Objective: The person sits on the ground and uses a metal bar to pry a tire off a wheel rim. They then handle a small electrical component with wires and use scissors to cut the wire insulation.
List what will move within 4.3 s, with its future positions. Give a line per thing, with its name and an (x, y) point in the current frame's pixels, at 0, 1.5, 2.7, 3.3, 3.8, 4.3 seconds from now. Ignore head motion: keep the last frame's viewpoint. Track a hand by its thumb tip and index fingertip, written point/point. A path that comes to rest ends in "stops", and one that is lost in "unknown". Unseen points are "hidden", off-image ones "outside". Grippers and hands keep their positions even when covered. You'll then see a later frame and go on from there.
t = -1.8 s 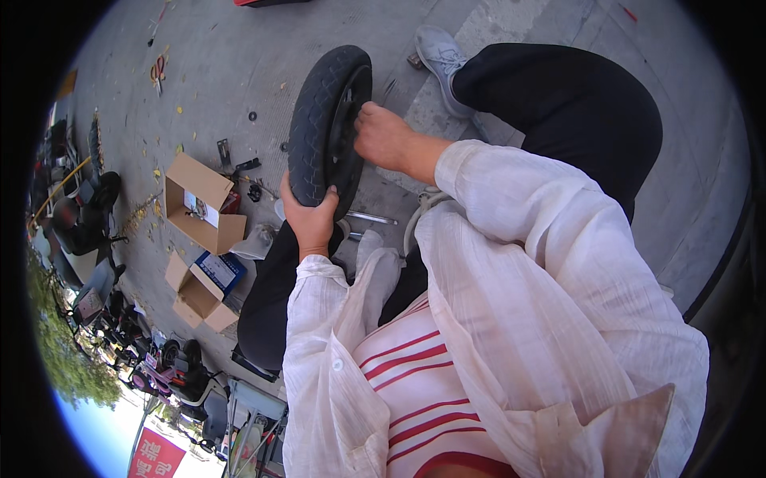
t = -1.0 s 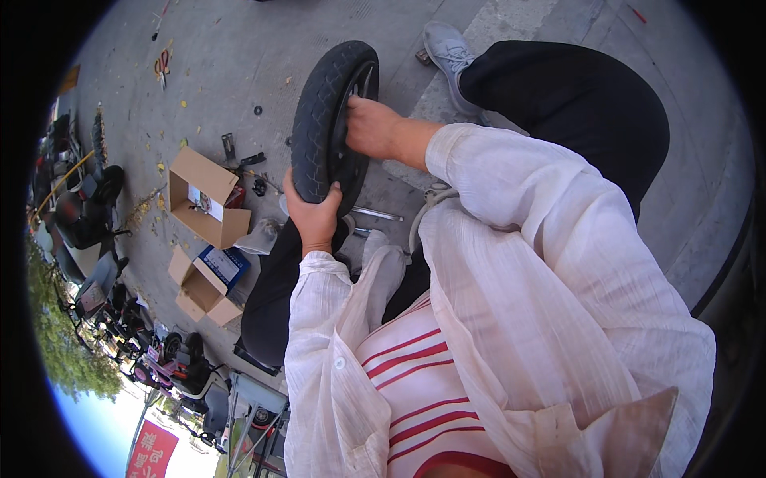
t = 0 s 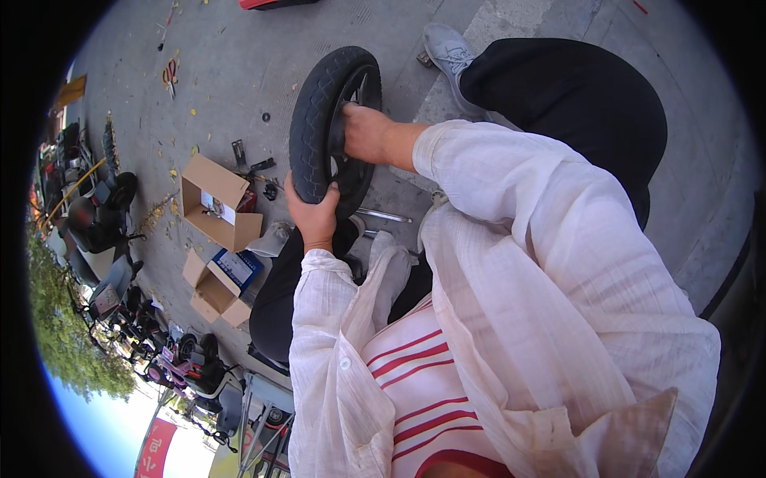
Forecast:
scooter wheel with black tire: (336, 131) (331, 130) (325, 134) (326, 132) (310, 136) (317, 138)
metal tire pry bar: hidden (378, 96) (380, 92) (367, 93) (420, 121) (398, 85)
left hand: (334, 184)/(297, 168) (324, 178)/(292, 164) (332, 174)/(297, 169) (333, 174)/(297, 170) (281, 163)/(275, 160) (299, 165)/(287, 165)
right hand: (359, 148)/(360, 144) (372, 140)/(373, 138) (364, 112)/(372, 121) (353, 120)/(364, 124) (406, 123)/(400, 130) (381, 100)/(382, 116)

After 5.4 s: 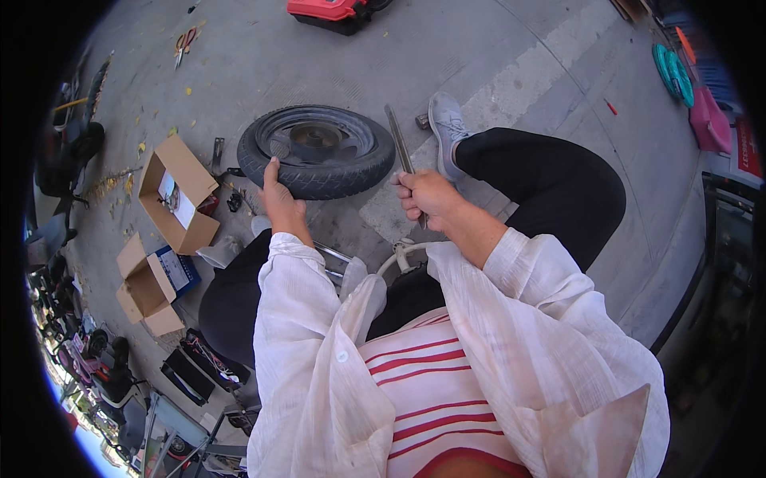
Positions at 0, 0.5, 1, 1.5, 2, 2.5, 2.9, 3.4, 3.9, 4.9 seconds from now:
scooter wheel with black tire: (316, 151) (313, 153) (313, 149) (313, 150) (315, 147) (313, 148) (320, 147) (332, 143) (327, 161) (331, 139)
metal tire pry bar: (405, 161) (396, 216) (415, 148) (489, 72) (490, 99) (412, 218) (537, 51) outside outside (535, 18)
left hand: (274, 159)/(274, 156) (279, 159)/(275, 157) (281, 156)/(275, 154) (280, 157)/(279, 155) (279, 157)/(279, 153) (276, 152)/(277, 152) (257, 154)/(277, 149) (293, 139)/(294, 139) (299, 149)/(288, 150) (316, 126)/(270, 130)
right hand: (401, 168)/(397, 179) (418, 214)/(424, 234) (446, 198)/(452, 223) (475, 148)/(469, 180) (465, 177)/(463, 201) (443, 230)/(455, 240) (525, 114)/(505, 143) outside/(485, 34) outside/(465, 54) (514, 25)/(511, 69)

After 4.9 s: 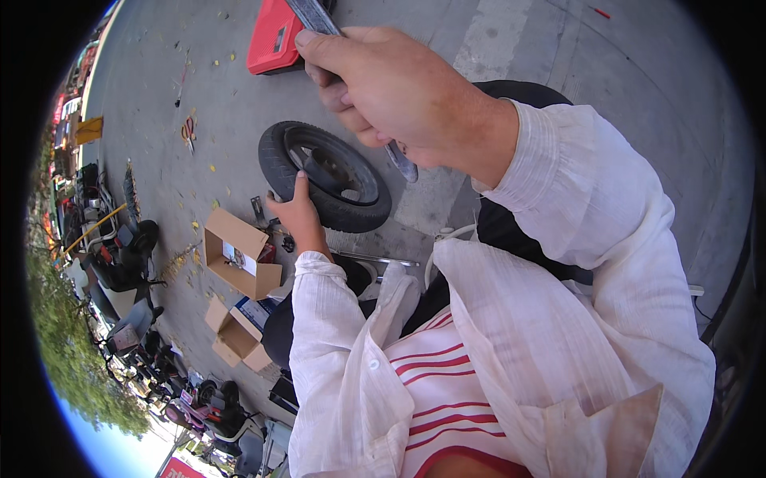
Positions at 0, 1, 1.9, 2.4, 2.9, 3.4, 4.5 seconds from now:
scooter wheel with black tire: (326, 176) (311, 178) (302, 179) stops
metal tire pry bar: (321, 26) (362, 131) (315, 125) (296, 111) (278, 100) (261, 97) (240, 111)
left hand: (303, 174)/(275, 189) (310, 193)/(267, 195) (292, 189)/(261, 192) (291, 194)/(262, 194) (288, 195)/(264, 194) (285, 195)/(265, 198) (283, 187)/(269, 195)
right hand: (311, 52)/(334, 95) (275, 40)/(310, 75) (253, 81)/(284, 113) (253, 84)/(275, 114) (251, 92)/(274, 121) (252, 117)/(281, 143) (241, 126)/(274, 144)

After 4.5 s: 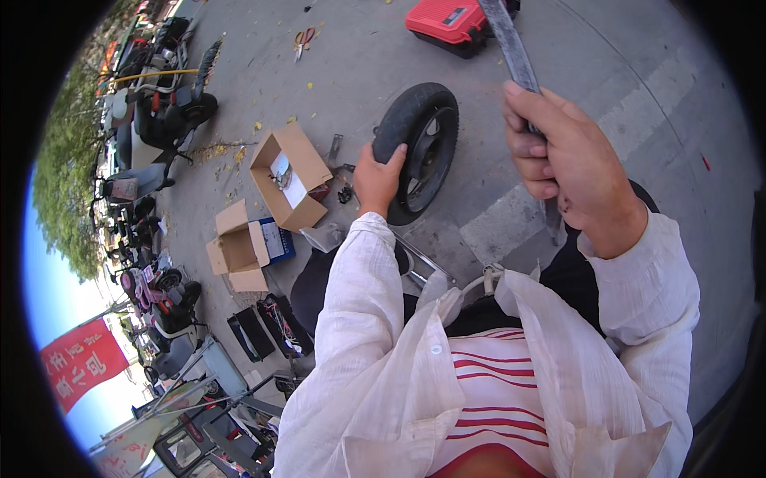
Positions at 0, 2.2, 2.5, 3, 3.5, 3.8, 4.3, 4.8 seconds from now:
metal tire pry bar: (522, 78) hidden (483, 78) (472, 85) (462, 87) (459, 92) (452, 96) (448, 143)

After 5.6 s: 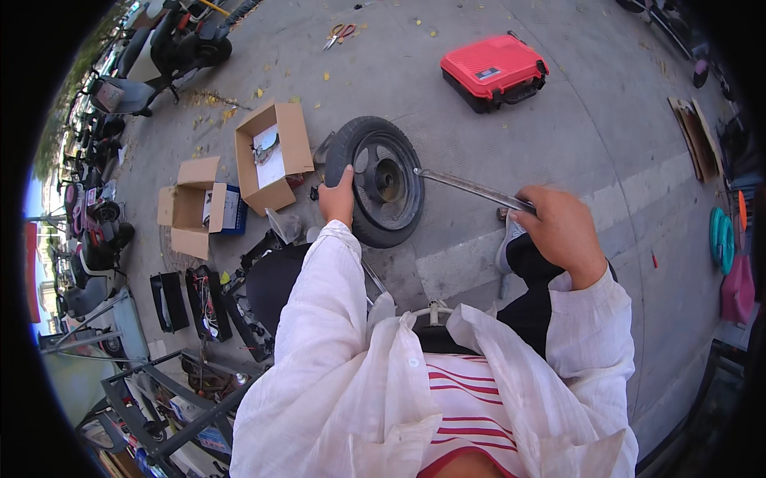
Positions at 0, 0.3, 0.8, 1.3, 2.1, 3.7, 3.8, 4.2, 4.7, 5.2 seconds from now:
scooter wheel with black tire: (375, 182) (397, 198) (398, 206) (400, 192) stops
metal tire pry bar: (481, 191) (496, 190) (461, 197) (427, 200) (399, 193) (391, 173) stops
scissors with orange and red handles: (340, 35) (340, 35) (340, 35) (340, 35) (340, 35) (340, 35) (321, 62) (331, 121) (351, 131) (517, 74)
left hand: (350, 170)/(329, 184) (374, 224)/(381, 225) (386, 174)/(374, 179) (187, 247)/(185, 239) (274, 179)/(276, 179) (329, 81)/(319, 71) (328, 85)/(318, 75) (345, 161)/(331, 147) (311, 176)/(304, 156) (296, 356)/(297, 360)
right hand: (519, 216)/(530, 208) (538, 214)/(546, 206) (515, 203)/(520, 190) (478, 192)/(476, 178) (425, 178)/(419, 177) (392, 82)/(406, 66) (393, 82)/(406, 66) (383, 88)/(387, 72) (351, 127)/(342, 124) (484, 78)/(480, 69)

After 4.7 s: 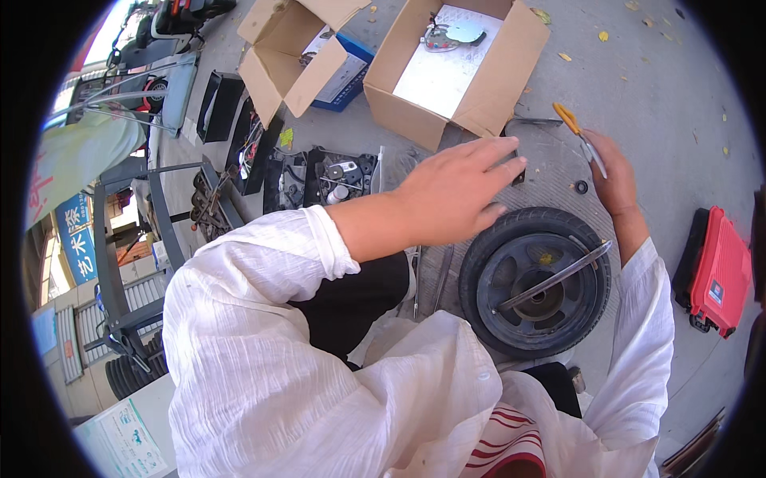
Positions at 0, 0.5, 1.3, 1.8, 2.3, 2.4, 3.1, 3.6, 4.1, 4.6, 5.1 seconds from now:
scissors with orange and red handles: (579, 136) (700, 403) (592, 439) (579, 437) (579, 431) (579, 432) (568, 426) (572, 469) outside outside (585, 461)
black charger with cables: (334, 293) (334, 293) (334, 293) (337, 292) (331, 286) (335, 284) (333, 303) (341, 304) (330, 307) stops
left hand: (488, 204)/(509, 158) (300, 302)/(300, 296) (356, 319)/(355, 315) (359, 318)/(357, 313) (361, 298)/(338, 282) (365, 297)/(338, 280) (350, 318)/(332, 304) (346, 314)/(333, 302) (302, 292)/(290, 285) (387, 284)/(382, 272) (389, 285)/(384, 288)
right hand: (593, 154)/(588, 136) (694, 417)/(710, 394) (566, 470)/(590, 428) (561, 462)/(581, 429) (568, 448)/(582, 420) (567, 448)/(581, 421) (556, 442)/(568, 416) outside/(566, 473) outside outside/(586, 465) outside/(582, 440)

